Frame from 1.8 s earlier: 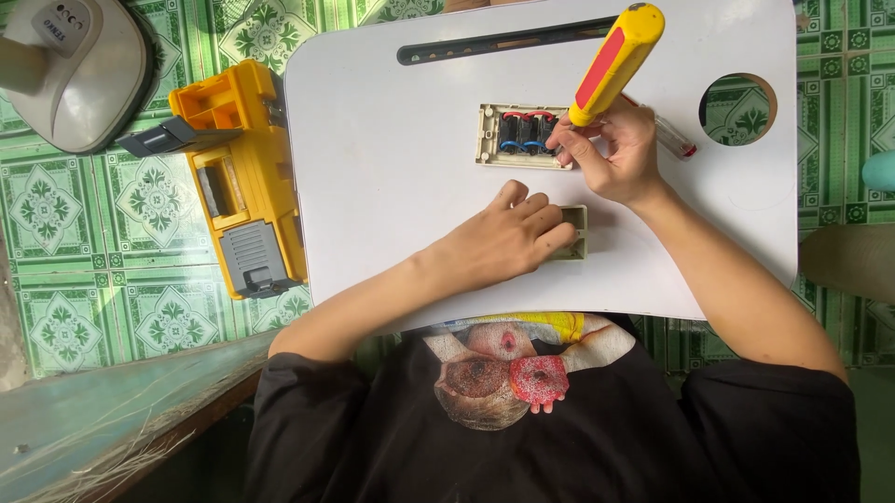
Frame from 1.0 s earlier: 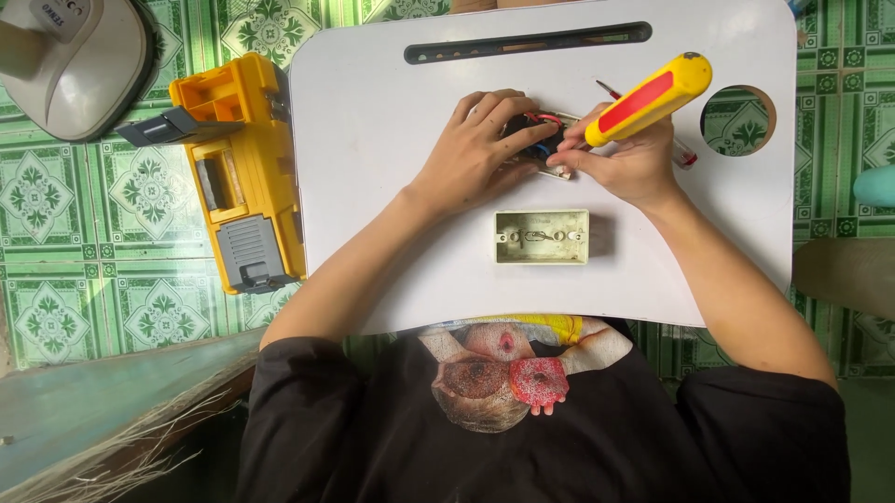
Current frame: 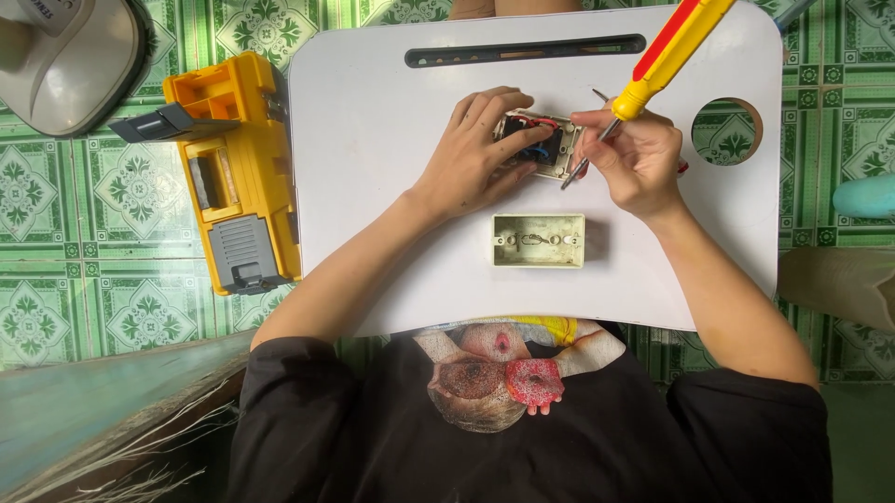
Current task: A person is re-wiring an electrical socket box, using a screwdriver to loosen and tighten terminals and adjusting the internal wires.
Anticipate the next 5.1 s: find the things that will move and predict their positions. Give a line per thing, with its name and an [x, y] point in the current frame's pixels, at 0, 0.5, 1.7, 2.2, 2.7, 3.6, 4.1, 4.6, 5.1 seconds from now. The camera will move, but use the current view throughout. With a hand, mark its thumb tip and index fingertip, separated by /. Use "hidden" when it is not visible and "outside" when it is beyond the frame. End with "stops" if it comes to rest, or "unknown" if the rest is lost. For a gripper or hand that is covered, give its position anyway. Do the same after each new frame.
yellow and red screwdriver: [654, 70] [661, 74] [593, 55] [560, 95] stops
thin red tester screwdriver: [638, 130] [638, 130] [638, 130] [638, 130] [632, 106] [597, 159] [591, 148] [590, 145] [596, 142]
socket faceplate with wired modules: [534, 142] [534, 137] [514, 147] [513, 149] [514, 137] [518, 148] stops
left hand: [536, 164]/[548, 128] [567, 217]/[550, 205] [525, 178]/[526, 140] [534, 183]/[530, 143] [539, 175]/[522, 135] [535, 178]/[528, 152] [542, 177]/[532, 152] [541, 178]/[534, 152] [544, 170]/[536, 143]
right hand: [583, 146]/[574, 123] [586, 147]/[572, 128] [595, 134]/[598, 127] [601, 127]/[609, 110] [630, 94]/[631, 91] [597, 131]/[594, 134] [596, 128]/[595, 129] [597, 124]/[592, 132] [599, 126]/[601, 128]

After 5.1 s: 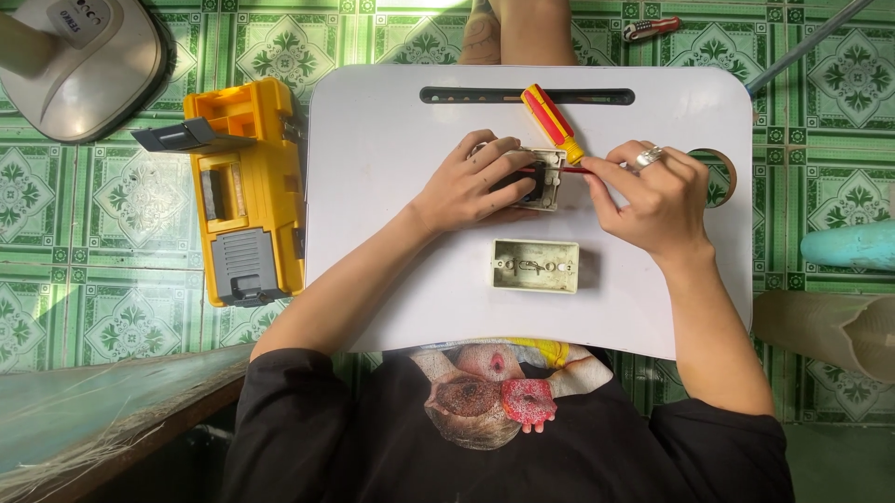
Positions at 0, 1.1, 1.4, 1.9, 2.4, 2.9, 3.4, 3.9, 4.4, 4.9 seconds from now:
thin red tester screwdriver: [610, 170] [611, 179] [612, 180] [615, 180] [610, 178] [599, 186] [597, 181] [610, 176] [612, 169] [602, 183]
socket faceplate with wired modules: [522, 177] [523, 183] [523, 185] [526, 186] [524, 186] [522, 187] [523, 187] [522, 175] [504, 165] [518, 182]
left hand: [542, 201]/[536, 176] [537, 212]/[530, 187] [536, 213]/[532, 190] [534, 216]/[532, 192] [537, 214]/[536, 190] [537, 216]/[534, 189] [541, 211]/[534, 188] [536, 205]/[532, 154] [518, 164]/[514, 143] [522, 176]/[519, 172]
right hand: [592, 165]/[594, 167] [597, 172]/[586, 167] [598, 171]/[587, 170] [598, 174]/[592, 176] [601, 169]/[586, 177] [588, 182]/[578, 184] [579, 175]/[578, 177] [593, 169]/[590, 165] [601, 162]/[592, 149] [602, 169]/[578, 172]

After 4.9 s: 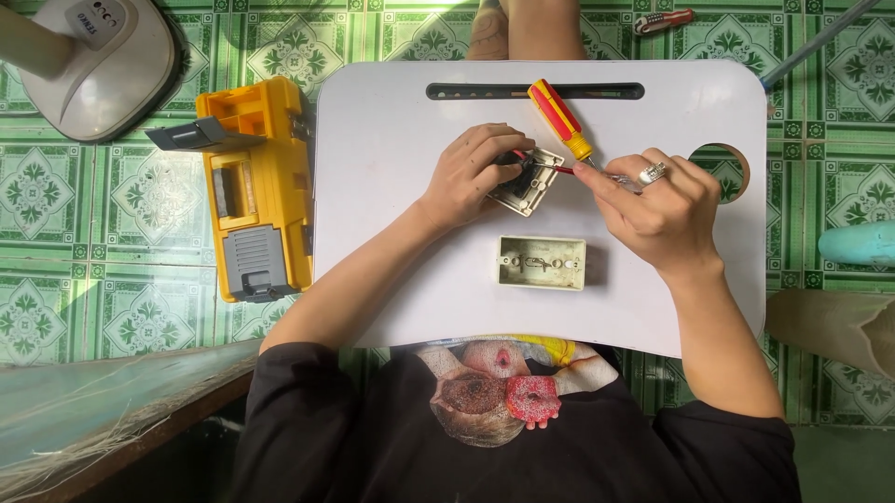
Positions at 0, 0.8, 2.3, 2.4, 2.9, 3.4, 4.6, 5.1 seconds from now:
thin red tester screwdriver: [607, 177] [605, 176] [590, 173] [587, 174] [587, 174] [604, 172] [600, 180] [600, 181]
right hand: [607, 163]/[583, 166] [607, 159]/[579, 164] [591, 168]/[577, 169] [592, 168]/[575, 166] [593, 170]/[574, 169] [600, 165]/[583, 159] [594, 172]/[569, 169] [591, 172]/[575, 171]

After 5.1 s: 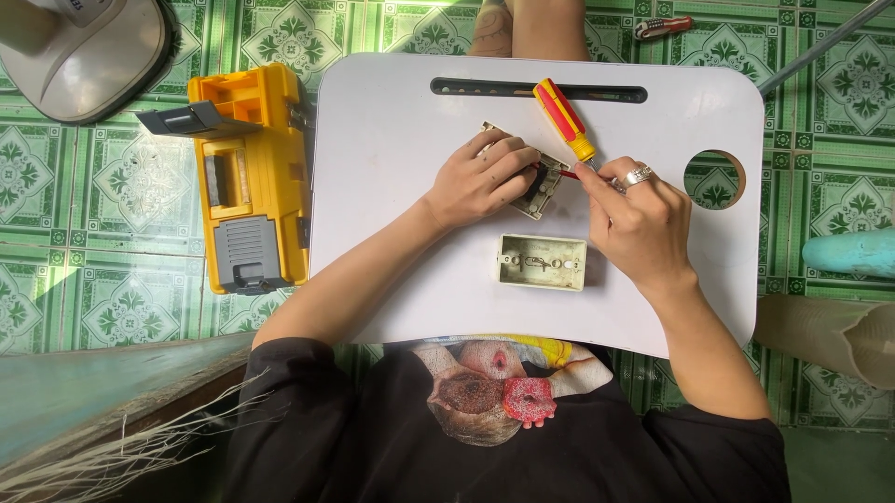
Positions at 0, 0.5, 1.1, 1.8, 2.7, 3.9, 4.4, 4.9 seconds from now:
right hand: [596, 172]/[580, 170] [599, 171]/[577, 170] [578, 168]/[575, 173] [581, 173]/[576, 164] [583, 181]/[586, 183] [587, 168]/[582, 179] stops

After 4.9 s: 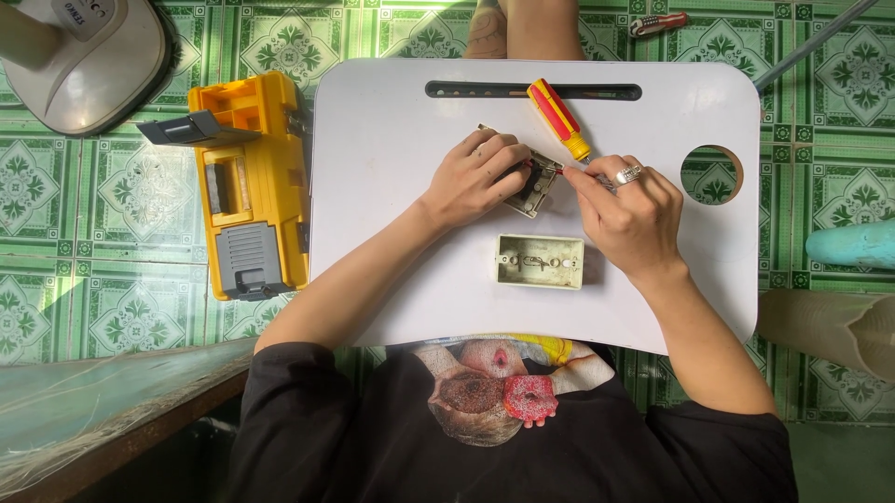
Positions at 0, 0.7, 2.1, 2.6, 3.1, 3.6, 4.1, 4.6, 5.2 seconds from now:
thin red tester screwdriver: [596, 177] [586, 182] [576, 187] [578, 189] [584, 192] [579, 200] stops
left hand: [531, 165]/[526, 168] [540, 208]/[522, 163] [526, 151]/[522, 156] [529, 159]/[521, 149] [532, 183]/[527, 169] [529, 172]/[526, 169] [526, 170]/[524, 169] [526, 163]/[523, 160] [529, 161]/[523, 158]
right hand: [583, 168]/[575, 175] [573, 177]/[572, 179] [564, 186]/[542, 182] [566, 188]/[545, 184] [566, 185]/[558, 179] [556, 197]/[553, 190] stops

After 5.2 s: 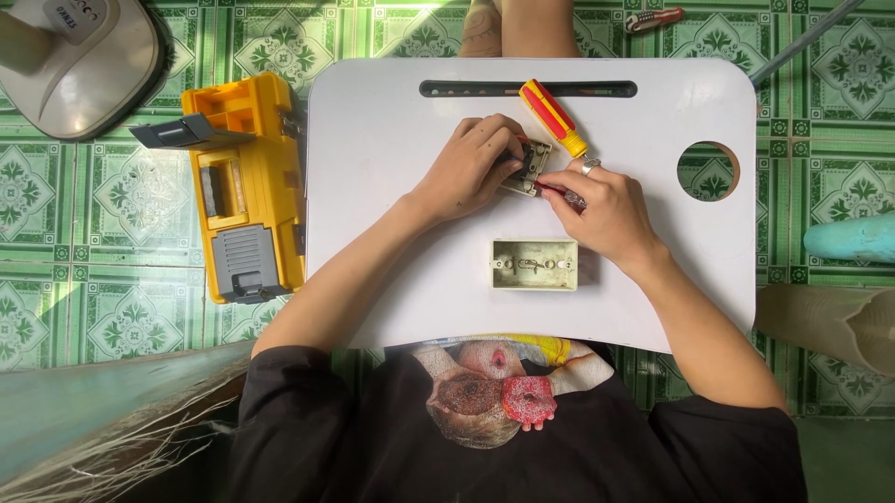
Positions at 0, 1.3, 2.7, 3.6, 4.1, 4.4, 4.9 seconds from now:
thin red tester screwdriver: [569, 197] [567, 203] [574, 187] [612, 170] [606, 168] [586, 176] [613, 174]
socket faceplate with wired modules: [510, 162] [499, 173] [521, 178] [518, 187] [516, 186] stops
left hand: [522, 159]/[517, 156] [513, 192]/[528, 156] [539, 198]/[551, 160] [525, 195]/[549, 168] [523, 214]/[521, 160] [502, 197]/[524, 152] [493, 196]/[525, 148]
right hand: [549, 192]/[544, 183] [539, 197]/[565, 203] [552, 182]/[547, 184] [590, 175]/[590, 166] [587, 161]/[586, 147] [575, 168]/[558, 156] [607, 162]/[603, 108]

